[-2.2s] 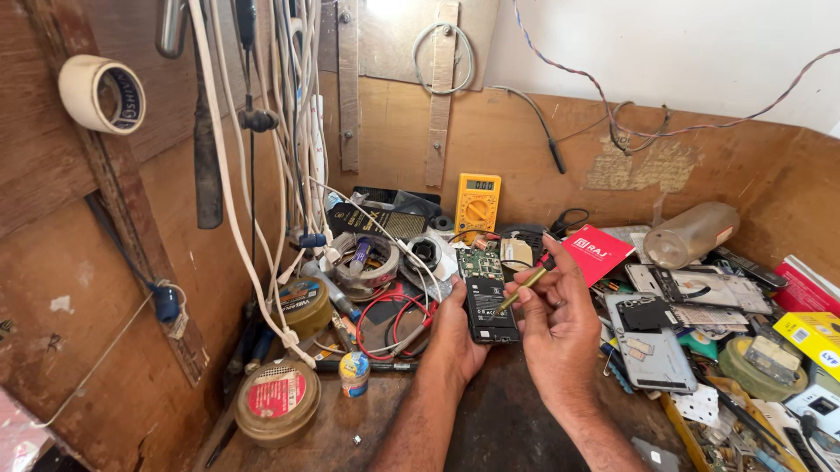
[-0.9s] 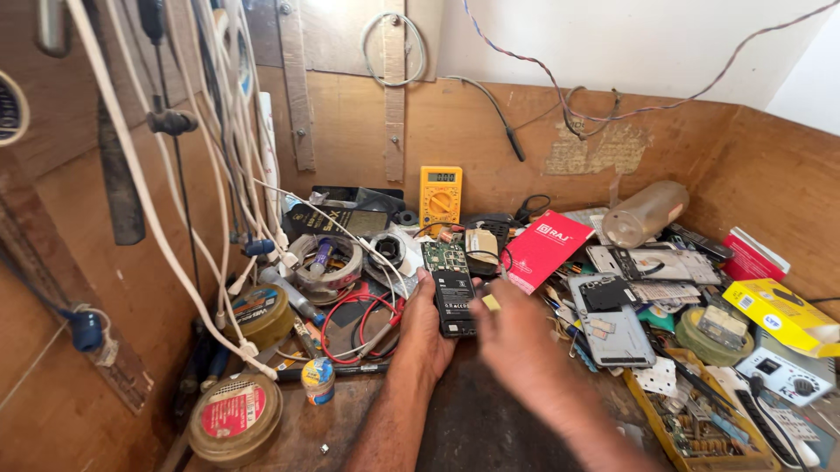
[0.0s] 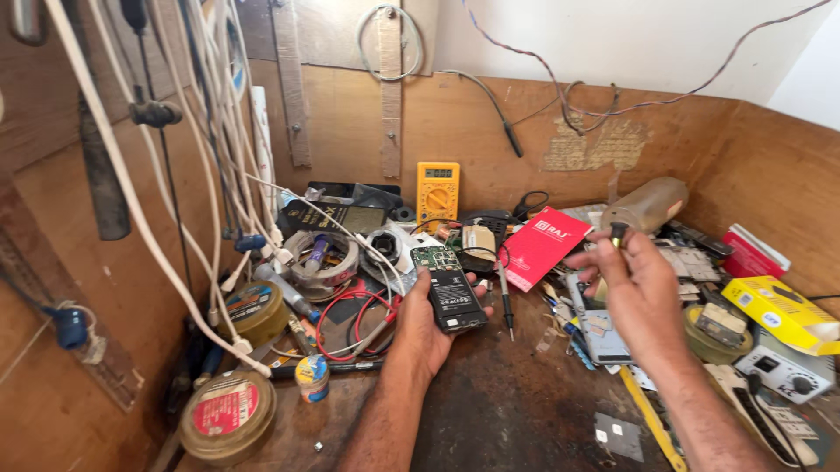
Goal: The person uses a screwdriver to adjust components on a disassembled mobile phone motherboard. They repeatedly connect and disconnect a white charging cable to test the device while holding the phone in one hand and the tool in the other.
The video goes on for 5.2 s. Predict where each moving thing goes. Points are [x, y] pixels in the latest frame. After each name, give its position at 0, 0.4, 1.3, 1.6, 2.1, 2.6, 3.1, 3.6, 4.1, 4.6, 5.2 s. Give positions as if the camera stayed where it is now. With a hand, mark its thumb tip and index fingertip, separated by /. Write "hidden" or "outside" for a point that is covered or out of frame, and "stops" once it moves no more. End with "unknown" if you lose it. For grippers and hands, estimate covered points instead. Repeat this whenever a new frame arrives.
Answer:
yellow-green screwdriver with black cap: [610, 257] [555, 315] [623, 298] [679, 279] [548, 251] [502, 278] [482, 289] stops
left hand: [418, 269]/[458, 267] [437, 275]/[458, 272] [436, 277]/[461, 273] [441, 277]/[465, 274] [462, 300]/[462, 267] [457, 290]/[461, 266] [457, 298]/[452, 262] [443, 283]/[453, 266] [451, 293]/[454, 265] [458, 282]/[465, 266] [457, 291]/[465, 273]
right hand: [604, 245]/[591, 242] [532, 333]/[543, 325] [608, 302]/[630, 312] [661, 268]/[657, 279] [543, 239]/[531, 245] [494, 280]/[523, 240] [474, 296]/[496, 253] [465, 303]/[482, 251] [468, 301]/[483, 248] [460, 303]/[479, 250] [465, 298]/[480, 251]

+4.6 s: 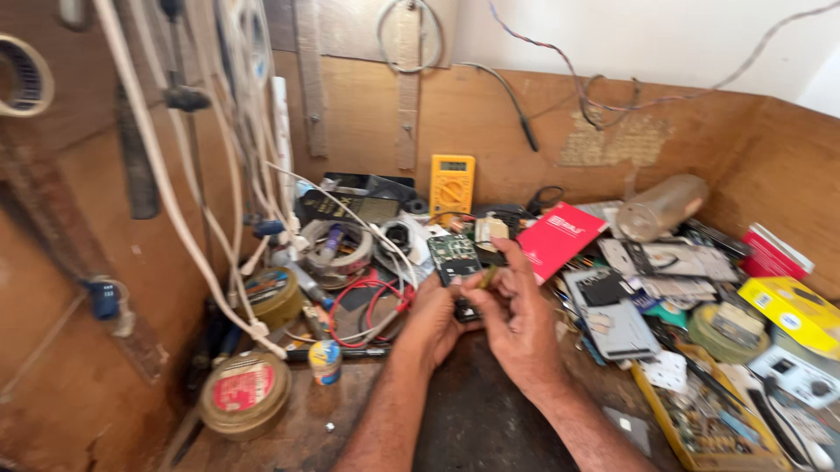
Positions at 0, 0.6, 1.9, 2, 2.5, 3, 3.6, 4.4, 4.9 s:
yellow-green screwdriver with black cap: [487, 279] [491, 279] [497, 273] [498, 276] [509, 275] [527, 271] [508, 276] [505, 282] [531, 273]
right hand: [472, 293]/[493, 241] [478, 288]/[494, 242] [480, 279]/[505, 233] [491, 282]/[509, 234] [505, 282]/[532, 232] [519, 276]/[553, 231] [502, 287]/[523, 243] [497, 285]/[512, 243] [521, 278]/[556, 228]

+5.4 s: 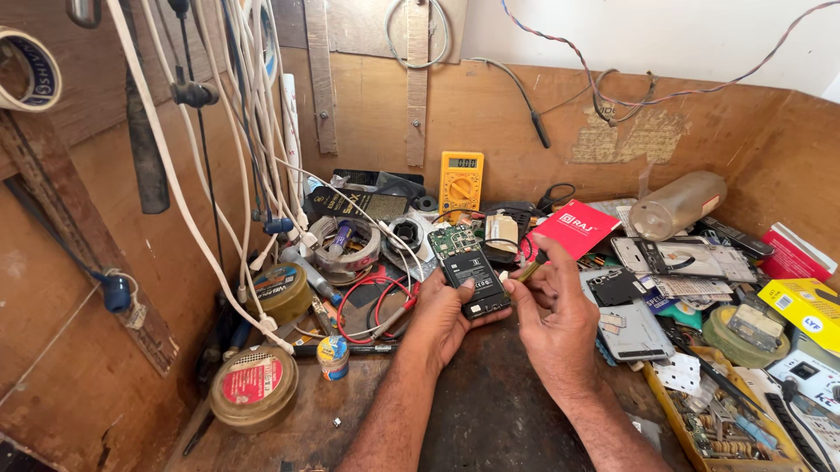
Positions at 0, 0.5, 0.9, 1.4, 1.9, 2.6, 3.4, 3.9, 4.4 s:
left hand: [470, 277]/[477, 257] [475, 284]/[477, 262] [473, 283]/[480, 263] [474, 286]/[478, 265] [478, 290]/[482, 269] stops
right hand: [513, 283]/[538, 238] [512, 285]/[530, 233] [503, 283]/[521, 242] [495, 292]/[519, 240] [505, 290]/[522, 238] [517, 273]/[534, 234] [527, 277]/[543, 232] [511, 278]/[531, 233] [526, 276]/[557, 222]

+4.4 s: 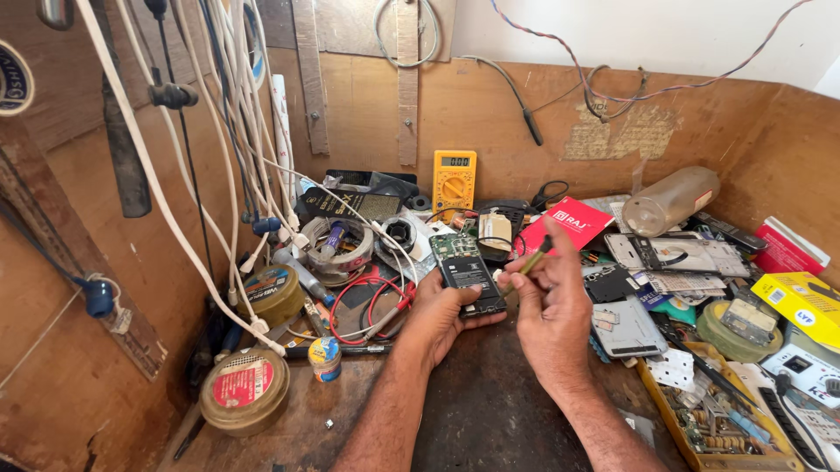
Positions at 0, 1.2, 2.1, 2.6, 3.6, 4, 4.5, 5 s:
right hand: [519, 275]/[549, 221] [522, 274]/[553, 230] [513, 285]/[527, 234] [502, 283]/[530, 235] [515, 269]/[536, 233] [519, 267]/[535, 233] [536, 271]/[547, 228] [516, 272]/[536, 233]

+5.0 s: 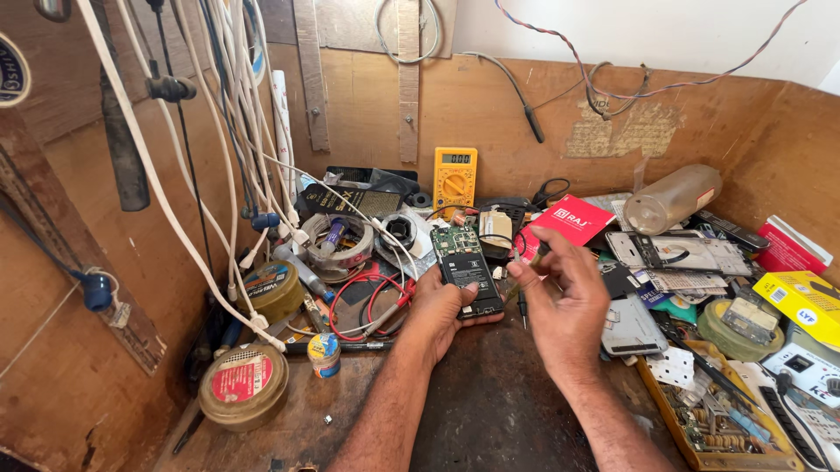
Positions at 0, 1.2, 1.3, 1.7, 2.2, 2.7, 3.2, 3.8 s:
yellow-green screwdriver with black cap: [530, 267] [535, 266] [536, 260] [546, 263] [547, 263] [624, 249] [680, 256] [684, 262]
right hand: [517, 268]/[536, 229] [536, 266]/[560, 216] [525, 267]/[556, 219] [546, 266]/[572, 216] [547, 269]/[572, 223] [620, 236]/[622, 227] [655, 263]/[663, 252] [666, 262]/[664, 259]

